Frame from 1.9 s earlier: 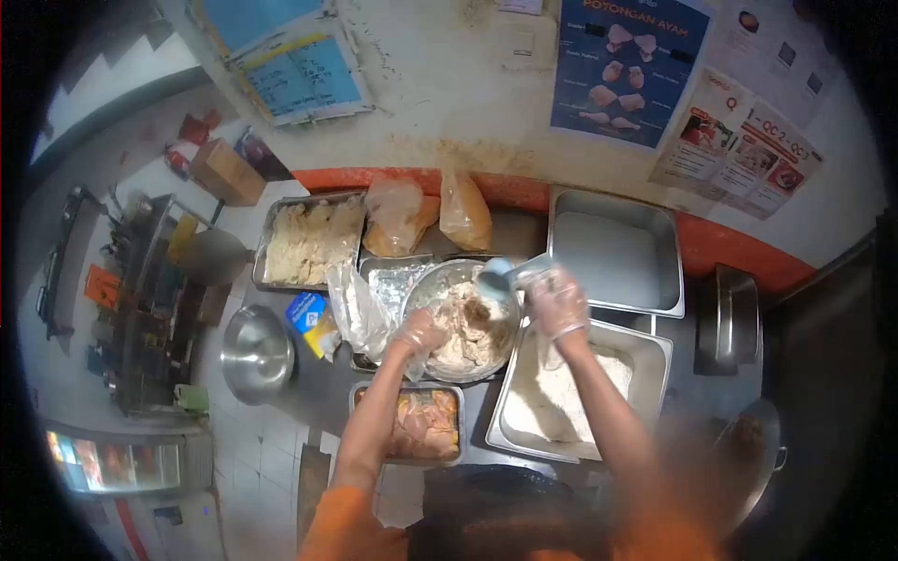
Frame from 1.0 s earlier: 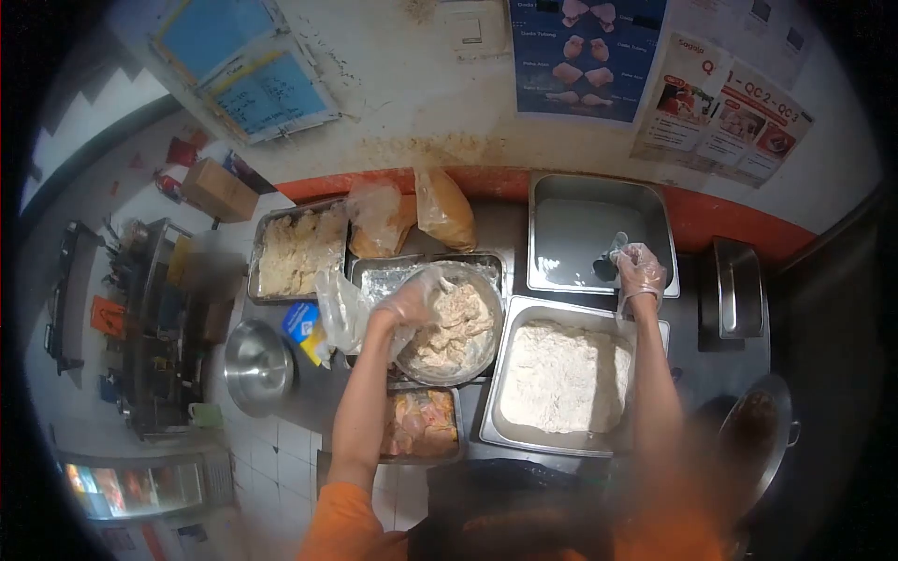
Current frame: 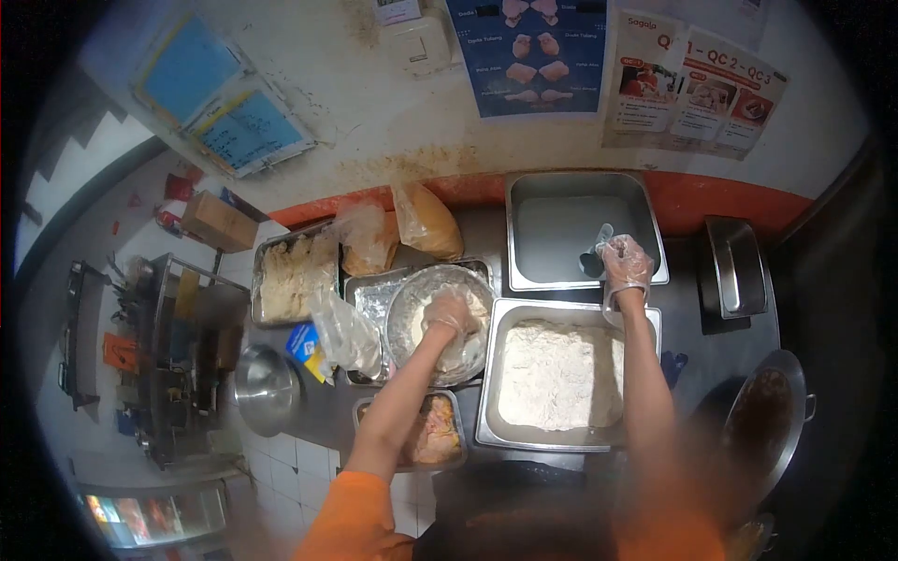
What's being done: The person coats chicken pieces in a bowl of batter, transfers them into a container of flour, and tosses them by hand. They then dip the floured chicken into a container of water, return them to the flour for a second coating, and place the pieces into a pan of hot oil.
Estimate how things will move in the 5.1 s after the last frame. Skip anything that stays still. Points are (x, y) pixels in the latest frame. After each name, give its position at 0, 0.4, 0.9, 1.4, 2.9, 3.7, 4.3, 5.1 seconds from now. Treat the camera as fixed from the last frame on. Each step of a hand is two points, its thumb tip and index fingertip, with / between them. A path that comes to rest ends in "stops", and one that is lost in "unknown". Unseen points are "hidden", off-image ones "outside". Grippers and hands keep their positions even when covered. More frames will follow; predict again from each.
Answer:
clear plastic bag of flour: (345, 334) (345, 334) (345, 334) (345, 334) (345, 334) (345, 334) (345, 334) (329, 344)
batch of coated chicken pieces: (449, 328) (443, 330) (448, 334) (442, 335) (556, 370) stops
left hand: (468, 322)/(459, 298) (437, 342)/(424, 305) (449, 362)/(454, 316) (444, 333)/(437, 309) (429, 358)/(428, 323) (475, 362)/(481, 329) (458, 371)/(483, 358) (351, 446)/(353, 430)
right hand: (606, 249)/(613, 249) (607, 247)/(614, 248) (602, 249)/(611, 248) (626, 251)/(634, 240) (666, 379)/(668, 372) (663, 381)/(665, 373) (636, 383)/(649, 361) (299, 338)/(316, 328)

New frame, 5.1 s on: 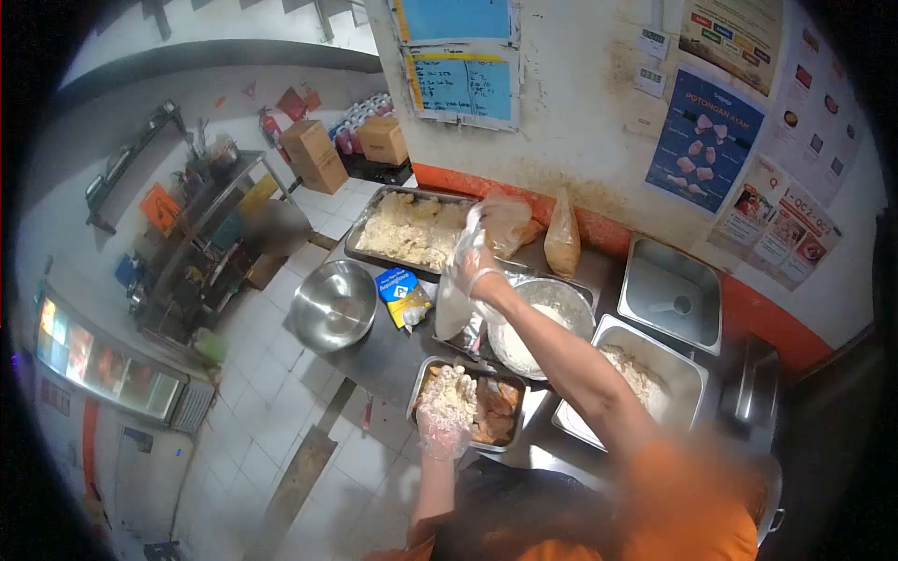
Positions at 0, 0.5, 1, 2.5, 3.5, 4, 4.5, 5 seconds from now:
clear plastic bag of flour: (457, 288) (518, 262) (620, 330) (591, 330) (475, 304) (474, 296) stops
batch of coated chicken pieces: (630, 376) (630, 376) (630, 376) (630, 376) (630, 376) (622, 398) (632, 396) (632, 388)
left hand: (438, 384)/(449, 370) (498, 315)/(507, 294) (591, 351)/(588, 292) (524, 348)/(522, 327) (422, 417)/(414, 394) (625, 370)/(615, 376) (617, 378)/(609, 380) (610, 374)/(604, 360)
right hand: (444, 266)/(460, 267) (581, 200)/(558, 225) (695, 350)/(680, 357) (678, 334)/(671, 326) (499, 313)/(506, 291) (640, 398)/(657, 392) (660, 391)/(666, 377) (656, 398)/(667, 384)

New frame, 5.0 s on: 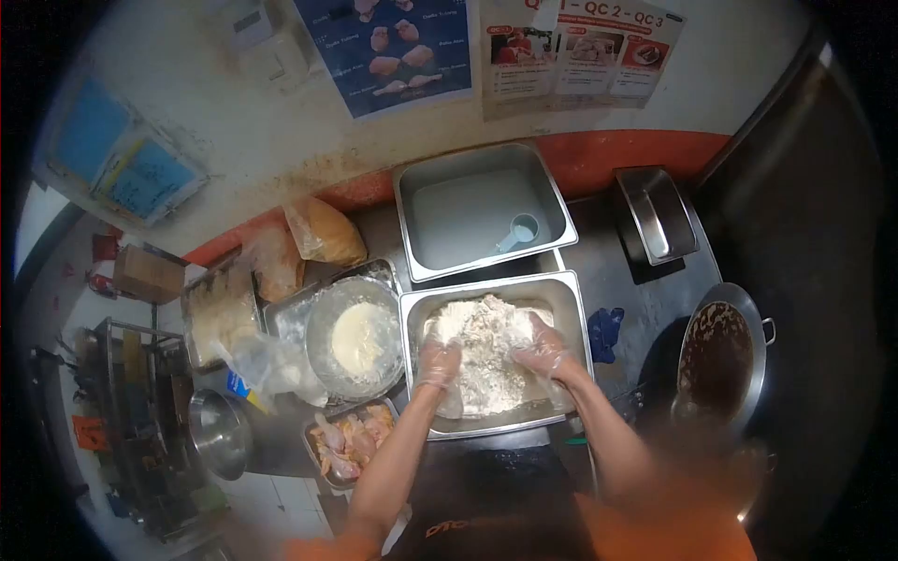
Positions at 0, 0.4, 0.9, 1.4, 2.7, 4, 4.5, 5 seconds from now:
left hand: (457, 341)/(446, 325) (442, 329)/(442, 320) (471, 322)/(476, 326) (461, 327)/(462, 338) (453, 341)/(461, 340) (464, 342)/(459, 333) (478, 324)/(471, 324) (475, 328)/(473, 339)
right hand: (512, 355)/(524, 320) (503, 361)/(509, 310) (483, 345)/(496, 319) (482, 337)/(494, 337) (511, 366)/(523, 335) (498, 360)/(507, 322) (481, 356)/(495, 320) (473, 381)/(491, 332)

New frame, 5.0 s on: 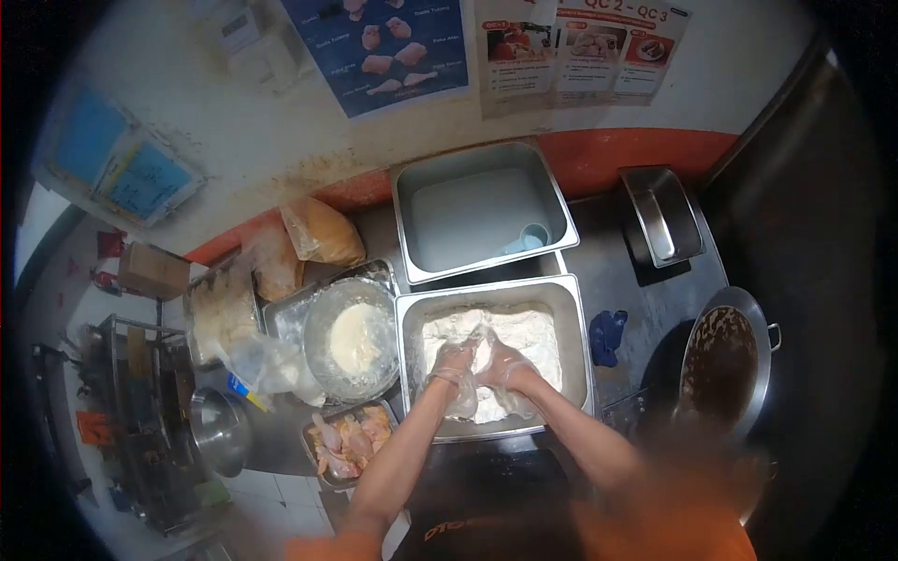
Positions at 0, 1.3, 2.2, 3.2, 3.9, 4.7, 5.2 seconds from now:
batch of coated chicken pieces: (483, 351) (477, 351) (485, 355) (488, 361) (487, 352) (482, 363) (468, 366)
left hand: (472, 331)/(471, 341) (450, 355)/(458, 353) (461, 358)/(481, 336) (457, 340)/(509, 324) (465, 347)/(500, 328) (440, 351)/(486, 321) (409, 348)/(464, 310)
right hand: (468, 385)/(489, 335) (489, 376)/(499, 328) (470, 332)/(490, 320) (539, 325)/(536, 306) (491, 348)/(508, 323) (489, 389)/(500, 349) (474, 406)/(474, 387)

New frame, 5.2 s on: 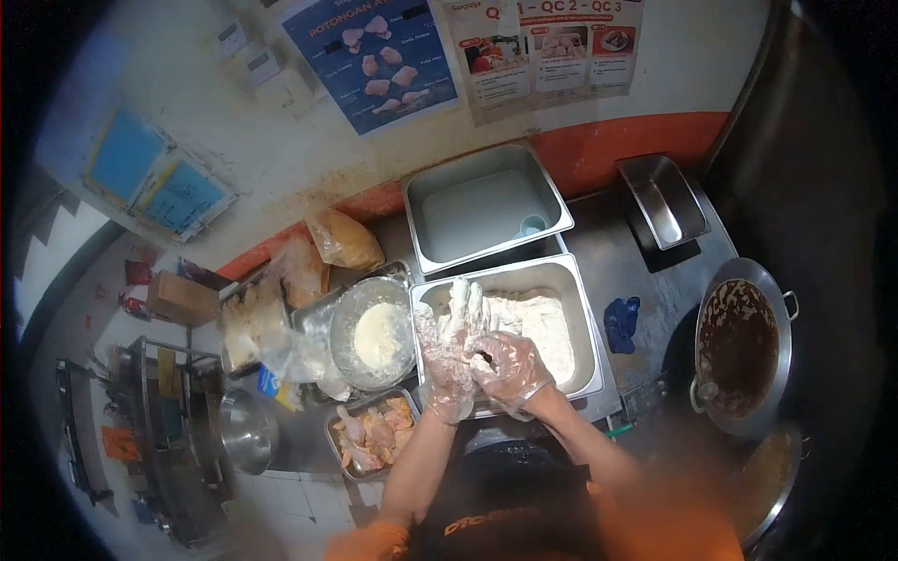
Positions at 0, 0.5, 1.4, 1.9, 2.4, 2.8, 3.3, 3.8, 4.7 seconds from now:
batch of coated chicken pieces: (470, 330) (469, 329) (488, 340) (484, 332) (494, 328) (494, 340) (496, 338) (502, 352) (491, 339)
left hand: (416, 314)/(465, 284) (420, 313)/(469, 286) (461, 326)/(475, 330) (470, 330)/(472, 339) (485, 331)/(479, 333) (474, 314)/(481, 316) (456, 295)/(470, 308) (490, 339)/(462, 341) (454, 328)/(475, 336)
right hand: (477, 366)/(477, 349) (485, 347)/(480, 327) (492, 348)/(498, 327) (484, 343)/(498, 330) (502, 357)/(512, 320) (495, 336)/(508, 312) (504, 312)/(518, 307) (502, 357)/(518, 332) (510, 338)/(514, 317)

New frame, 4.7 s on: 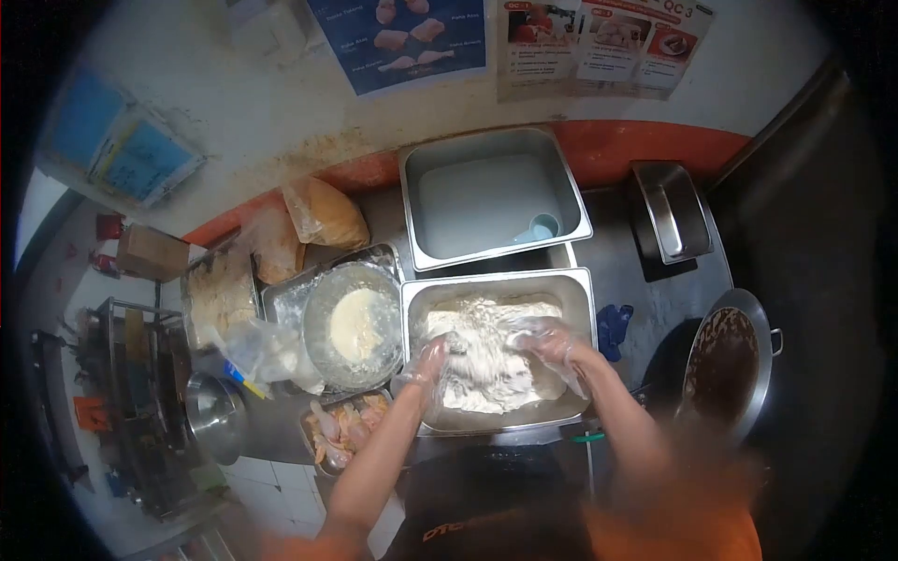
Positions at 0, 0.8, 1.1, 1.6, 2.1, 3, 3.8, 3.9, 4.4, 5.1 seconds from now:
left hand: (446, 331)/(466, 339) (451, 306)/(463, 314) (452, 336)/(446, 334) (470, 335)/(470, 343) (451, 312)/(467, 320) (455, 294)/(458, 301) (477, 335)/(468, 341) (470, 338)/(464, 331) (435, 329)/(459, 334) (475, 346)/(482, 320)
right hand: (509, 353)/(513, 325) (511, 319)/(517, 314) (516, 337)/(515, 322) (501, 355)/(510, 330) (489, 334)/(495, 324) (516, 305)/(519, 308) (495, 364)/(509, 327) (502, 357)/(509, 330) (510, 334)/(511, 326) (515, 346)/(526, 315)

